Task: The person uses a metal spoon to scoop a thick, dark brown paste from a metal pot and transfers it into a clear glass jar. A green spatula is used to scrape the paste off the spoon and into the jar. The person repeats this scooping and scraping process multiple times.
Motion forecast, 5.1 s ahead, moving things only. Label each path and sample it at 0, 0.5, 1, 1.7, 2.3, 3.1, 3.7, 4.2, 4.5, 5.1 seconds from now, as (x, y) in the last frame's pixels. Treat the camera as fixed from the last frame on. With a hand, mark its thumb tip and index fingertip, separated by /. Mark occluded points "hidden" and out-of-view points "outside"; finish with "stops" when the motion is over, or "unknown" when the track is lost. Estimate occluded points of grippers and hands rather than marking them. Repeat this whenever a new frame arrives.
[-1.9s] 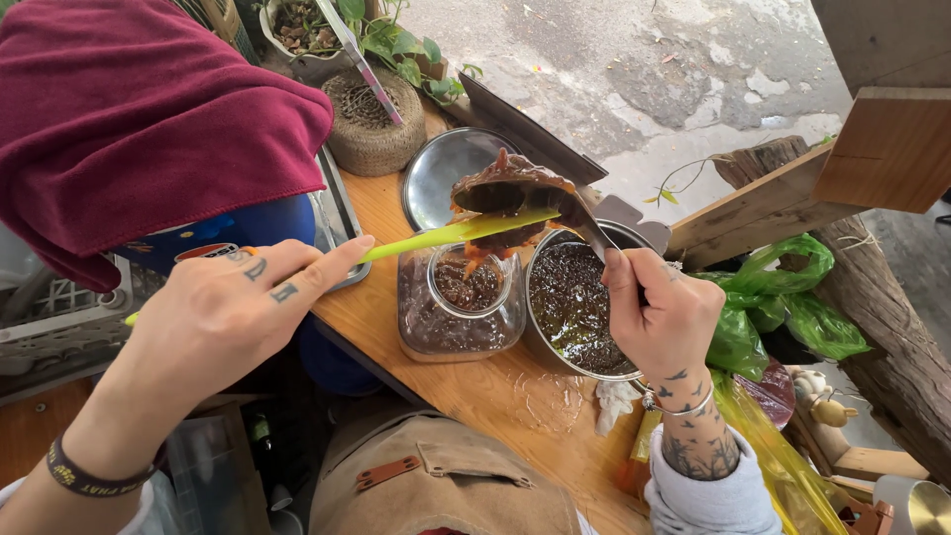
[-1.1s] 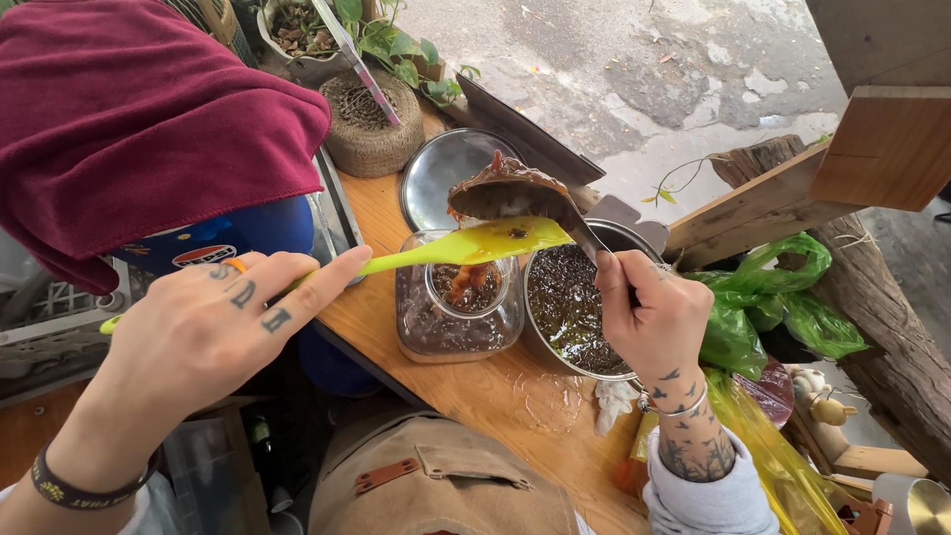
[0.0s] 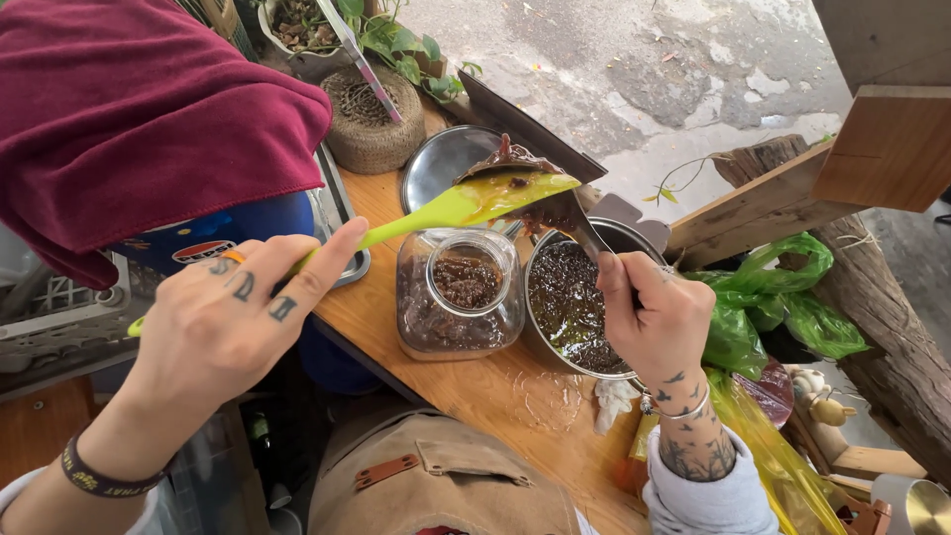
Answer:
green spatula: (389, 230) (401, 247) (395, 264) (387, 280) stops
large metal spoon: (559, 205) (536, 187) (525, 198) (544, 190) (533, 186) (721, 201) (629, 290) (607, 303) (583, 312) (578, 310)
left hand: (280, 238)/(356, 216) (317, 263)/(374, 235) (292, 300)/(369, 254) (307, 314)/(366, 272) (295, 312)/(371, 269) (290, 308)/(374, 272) (292, 317)/(373, 268) (301, 307)/(372, 269) (304, 311)/(372, 272) (309, 305)/(378, 271)
right hand: (610, 259)/(608, 291) (612, 256)/(606, 287) (597, 259)/(595, 294) (615, 259)/(605, 289) (603, 255)/(591, 287) (734, 275)/(708, 295) (660, 335)/(645, 356) (631, 341)/(644, 334) (618, 348)/(613, 351) (603, 318)/(614, 336)

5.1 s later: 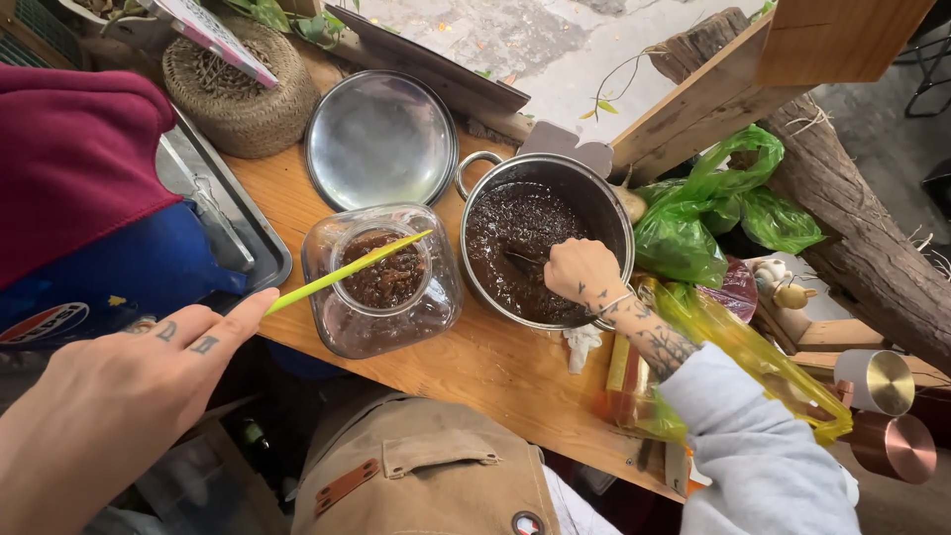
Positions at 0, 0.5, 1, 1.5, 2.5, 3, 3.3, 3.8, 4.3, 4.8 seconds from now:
green spatula: (288, 299) (283, 300) (279, 304) (275, 309) (273, 311) (270, 291) (277, 217) (475, 179) (513, 189) (213, 247)
large metal spoon: (529, 259) (530, 260) (536, 275) (521, 280) (533, 272) (585, 228) (675, 156) (786, 73) (765, 84) (595, 44)
left hand: (188, 355)/(262, 294) (178, 362)/(253, 295) (160, 364)/(248, 296) (178, 359)/(242, 304) (185, 354)/(240, 310) (214, 338)/(240, 284) (215, 288)/(244, 228) (455, 196)/(458, 204) (487, 204)/(514, 205) (159, 305)/(261, 250)
right hand: (556, 262)/(571, 277) (558, 267)/(569, 279) (563, 274)/(578, 286) (567, 277)/(581, 287) (596, 275)/(588, 295) (662, 242)/(646, 263) (769, 189)/(745, 200) (932, 109)/(899, 127) (903, 110)/(875, 144) (770, 52)/(735, 37)

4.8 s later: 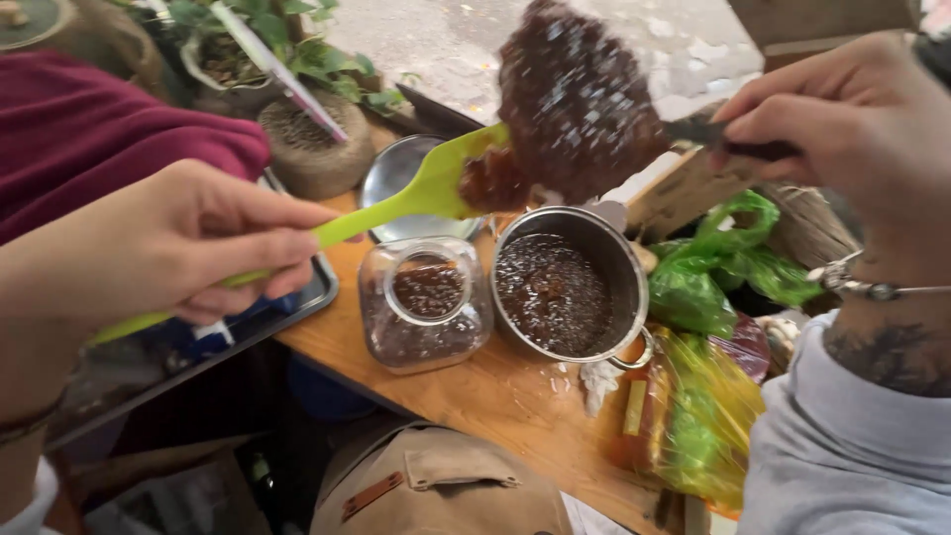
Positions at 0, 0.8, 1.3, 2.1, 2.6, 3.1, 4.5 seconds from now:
green spatula: (339, 229) (326, 242) (321, 247) (321, 284) (324, 288) (318, 283) (308, 290)
large metal spoon: (609, 113) (457, 244) (455, 262) (449, 257) (453, 233) (466, 211) (467, 206)
left hand: (301, 262)/(367, 237) (266, 286)/(304, 251) (255, 303)/(295, 260) (238, 339)/(290, 290) (235, 340)/(288, 292) (229, 332)/(277, 285) (194, 302)/(265, 263)
right hand: (728, 121)/(705, 112) (519, 240)/(541, 248) (523, 258)/(539, 265) (515, 251)/(534, 260) (537, 241)/(551, 247) (549, 223)/(567, 232) (550, 223)/(569, 230)

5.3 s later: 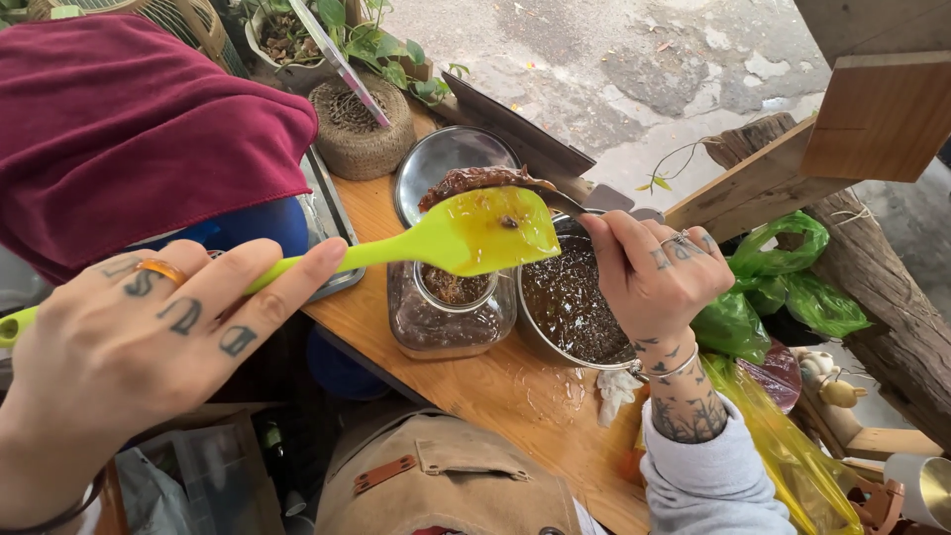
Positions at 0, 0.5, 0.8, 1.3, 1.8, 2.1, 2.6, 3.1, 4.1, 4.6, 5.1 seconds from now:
green spatula: (357, 256) (363, 251) (360, 249) (364, 253) (363, 264) (362, 266) (372, 275) (386, 284) (391, 286) (402, 268) (404, 277)
large metal spoon: (508, 181) (504, 183) (501, 188) (504, 190) (511, 196) (513, 196) (542, 178) (763, 139) (630, 287) (608, 279) (593, 318)
left hand: (237, 247)/(331, 238) (201, 245)/(336, 230) (213, 249)/(336, 226) (210, 253)/(339, 230) (211, 269)/(338, 241) (201, 280)/(337, 248) (282, 305)/(352, 263) (313, 309)/(372, 271) (311, 302)/(373, 270) (355, 278)/(382, 254) (366, 281)/(394, 261)
right hand: (589, 213)/(609, 224) (586, 218)/(605, 232) (585, 221)/(602, 231) (593, 223)/(609, 230) (594, 223)/(612, 230) (598, 220)/(615, 229) (641, 212)/(646, 221) (806, 205)/(794, 220) (669, 325)/(673, 326) (654, 310)/(648, 297) (626, 365)/(621, 340)

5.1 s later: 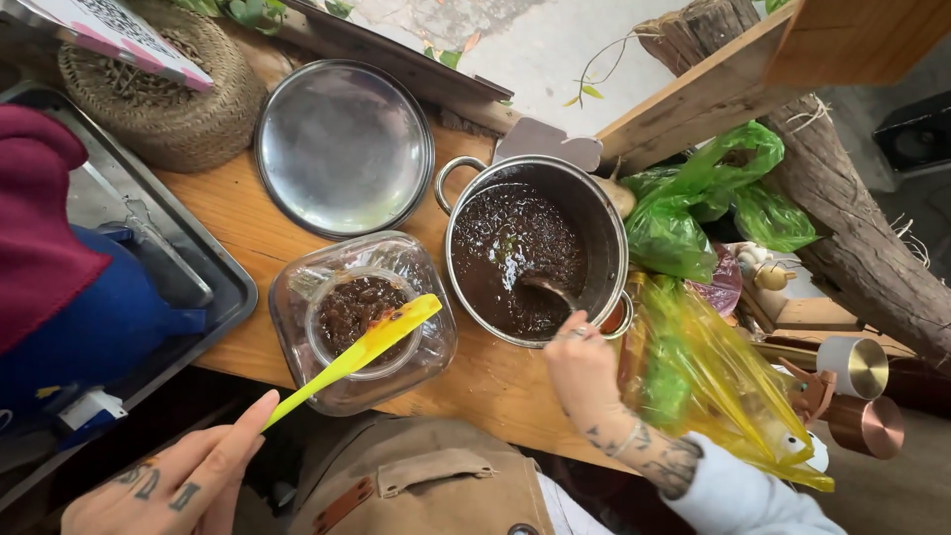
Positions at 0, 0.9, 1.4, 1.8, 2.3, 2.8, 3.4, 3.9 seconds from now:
green spatula: (297, 397) (315, 394) (323, 400) (313, 402) (305, 410) (305, 409) (310, 412) (300, 424)
large metal spoon: (547, 294) (545, 289) (545, 290) (539, 289) (536, 292) (534, 293) (528, 295) (521, 292)
left hand: (242, 425)/(272, 385) (255, 424)/(290, 382) (264, 431)/(302, 394) (255, 435)/(286, 395) (248, 441)/(282, 403) (250, 443)/(281, 407) (259, 444)/(286, 406) (252, 458)/(276, 422)
right hand: (590, 343)/(581, 315) (563, 274)/(602, 300) (587, 265)/(588, 295) (574, 283)/(587, 307) (549, 281)/(581, 305) (543, 287)/(579, 301) (550, 276)/(577, 293) (547, 271)/(576, 298)

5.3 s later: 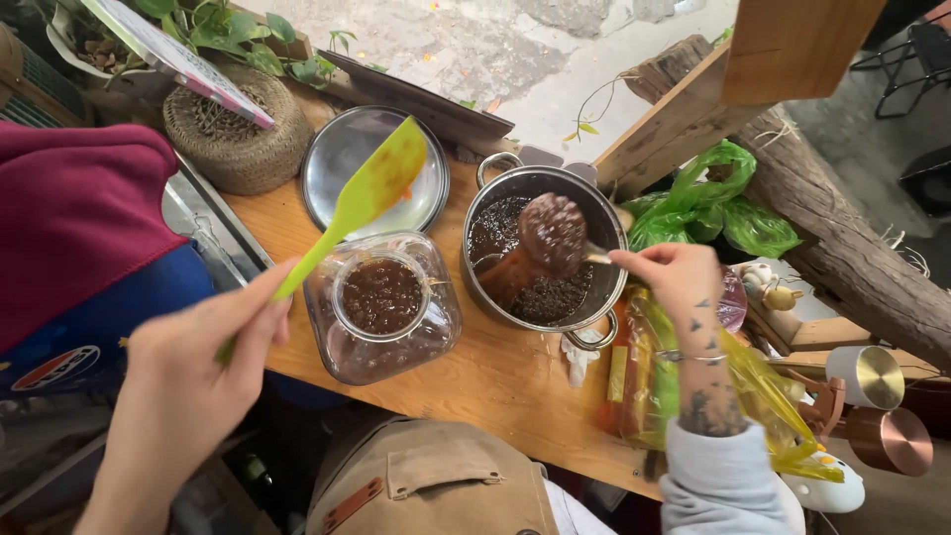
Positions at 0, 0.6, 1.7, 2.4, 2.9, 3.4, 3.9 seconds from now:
green spatula: (319, 250) (454, 139) (360, 212) (205, 310) (208, 302) (199, 298) (196, 301)
large metal spoon: (565, 241) (733, 110) (622, 50) (405, 238) (399, 248) stops
left hand: (271, 311)/(298, 263) (425, 146)/(435, 173) (319, 242)/(376, 219) (121, 373)/(193, 326) (122, 355)/(181, 337) (95, 353)/(162, 321) (100, 357)/(164, 319)
right hand: (611, 252)/(625, 265) (811, 129)/(833, 155) (747, 42)/(789, 44) (511, 216)/(549, 220) (498, 236)/(536, 244) (499, 247)/(525, 250) (500, 242)/(525, 251)

